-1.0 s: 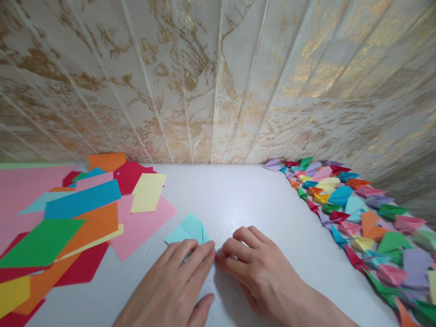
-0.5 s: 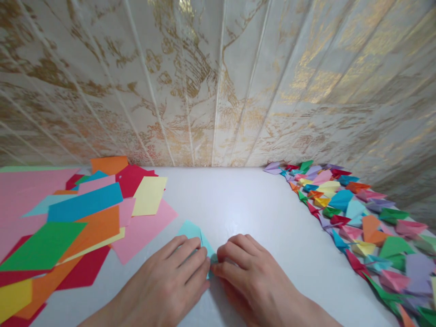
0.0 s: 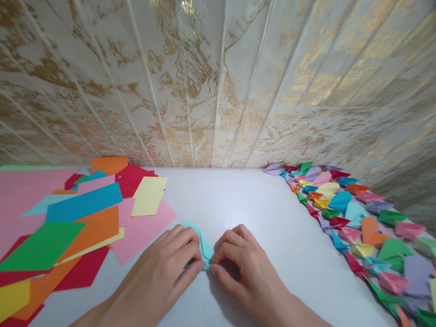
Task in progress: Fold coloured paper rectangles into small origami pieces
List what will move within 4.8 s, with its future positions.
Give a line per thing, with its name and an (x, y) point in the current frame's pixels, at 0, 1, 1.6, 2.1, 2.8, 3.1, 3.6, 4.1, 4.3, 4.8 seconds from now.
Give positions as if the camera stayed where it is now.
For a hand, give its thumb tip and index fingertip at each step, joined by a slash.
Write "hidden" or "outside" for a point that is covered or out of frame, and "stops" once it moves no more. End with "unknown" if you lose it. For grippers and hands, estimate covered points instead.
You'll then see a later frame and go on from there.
light blue origami paper: (198, 244) (202, 250) (198, 247) (195, 243) (201, 243) (202, 239) (202, 235) (204, 237) stops
left hand: (200, 254)/(198, 269) (195, 249)/(200, 262) (197, 249)/(194, 260) (174, 283)/(201, 266) (207, 269)/(210, 272) (199, 259)/(200, 270) (194, 255)/(193, 266) (194, 252)/(200, 255) (193, 254)/(200, 257) (197, 250)/(204, 252)
right hand: (216, 266)/(214, 274) (219, 280)/(217, 284) (218, 281)/(214, 281) (221, 283)/(217, 290) (226, 270)/(210, 266) (213, 258)/(212, 259) (210, 251)/(215, 252) (220, 247)/(212, 244) (229, 249)/(210, 242) (214, 263)/(204, 254)

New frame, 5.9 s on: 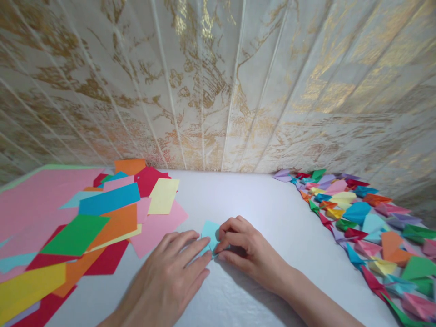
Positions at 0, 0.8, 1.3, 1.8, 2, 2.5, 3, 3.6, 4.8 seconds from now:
light blue origami paper: (211, 237) (210, 237) (215, 238) (203, 245) (204, 245) (204, 243) (204, 242) (204, 242) (211, 267)
left hand: (208, 259)/(216, 256) (199, 269)/(210, 272) (201, 267)/(213, 264) (202, 267)/(212, 258) (203, 264)/(209, 262) (201, 257)/(203, 268) (198, 253)/(200, 266) (197, 253)/(202, 257) (192, 263)/(203, 271)
right hand: (218, 252)/(215, 255) (217, 247)/(219, 251) (233, 246)/(222, 235) (230, 258)/(215, 268) (225, 261)/(211, 266) (213, 260)/(211, 266) (212, 258)/(212, 261) (216, 257)/(208, 257) (224, 266)/(210, 266)

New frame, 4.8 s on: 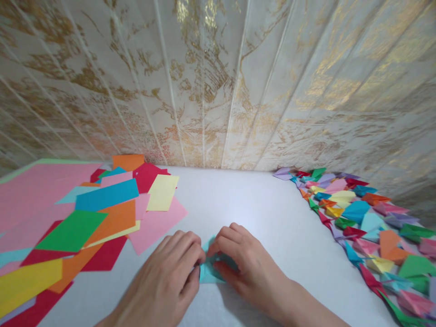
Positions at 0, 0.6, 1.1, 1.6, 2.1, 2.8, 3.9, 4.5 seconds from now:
left hand: (191, 261)/(202, 269) (192, 271)/(203, 273) (190, 272)/(201, 275) (191, 271)/(202, 274) (191, 268)/(202, 271) (199, 265)/(205, 270) (203, 264)/(209, 276) (193, 282)/(209, 281)
right hand: (223, 263)/(209, 263) (215, 275)/(211, 273) (213, 275)/(210, 277) (211, 274)/(206, 272) (215, 270)/(207, 277) (225, 279)/(212, 271) (230, 274)/(215, 275) (228, 273)/(208, 273)

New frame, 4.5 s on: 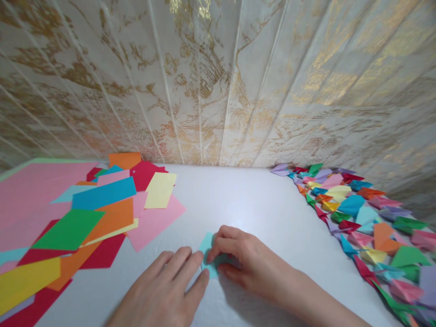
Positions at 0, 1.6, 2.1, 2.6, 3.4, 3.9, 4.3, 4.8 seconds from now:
light blue origami paper: (210, 254) (213, 257) (212, 258) (215, 257) (230, 246) (227, 242) (227, 245) (225, 233)
right hand: (226, 267)/(206, 267) (217, 283)/(206, 268) (218, 283)/(204, 266) (214, 279)/(207, 266) (224, 251)/(225, 246) (237, 241)/(221, 249) (220, 235)/(219, 230) (236, 217)/(238, 228)

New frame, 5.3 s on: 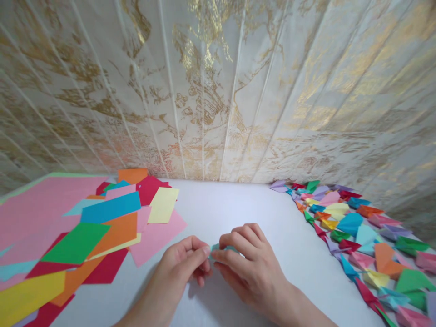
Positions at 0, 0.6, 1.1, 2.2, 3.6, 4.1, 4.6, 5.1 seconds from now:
left hand: (212, 245)/(207, 262) (213, 247)/(207, 261) (217, 260)/(213, 265) (214, 255)/(210, 269) (212, 260)/(213, 265) (212, 259)/(211, 267) (211, 258)/(209, 270) (212, 255)/(206, 273)
right hand: (218, 259)/(210, 259) (219, 256)/(219, 262) (220, 255)/(223, 263) (217, 256)/(221, 264) (223, 262)/(221, 257) (221, 262)/(218, 258) (220, 255)/(217, 258) (219, 254)/(213, 260)

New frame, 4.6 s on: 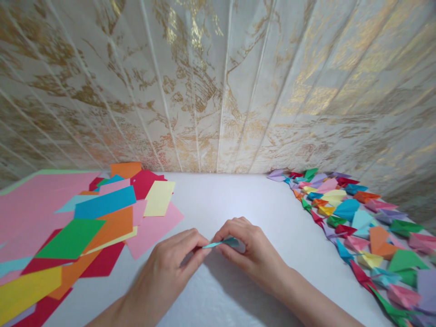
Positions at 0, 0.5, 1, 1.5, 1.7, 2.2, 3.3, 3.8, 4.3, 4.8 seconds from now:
light blue origami paper: (222, 243) (224, 243) (217, 245) (212, 231) (221, 241) (208, 225) (230, 227) (287, 184) stops
left hand: (208, 249)/(206, 259) (209, 245)/(203, 263) (209, 246)/(206, 258) (202, 233)/(197, 251) (209, 241)/(203, 259) (200, 226)/(198, 247) (212, 219)/(208, 223) (271, 180)/(264, 177) (272, 180)/(266, 174) unknown
right hand: (217, 245)/(214, 248) (216, 244)/(210, 250) (214, 245)/(209, 250) (237, 211)/(237, 219) (213, 241)/(214, 241) (238, 211)/(240, 219) (224, 225)/(227, 223) (216, 259)/(208, 259) (219, 257)/(205, 252) (221, 257)/(205, 251)

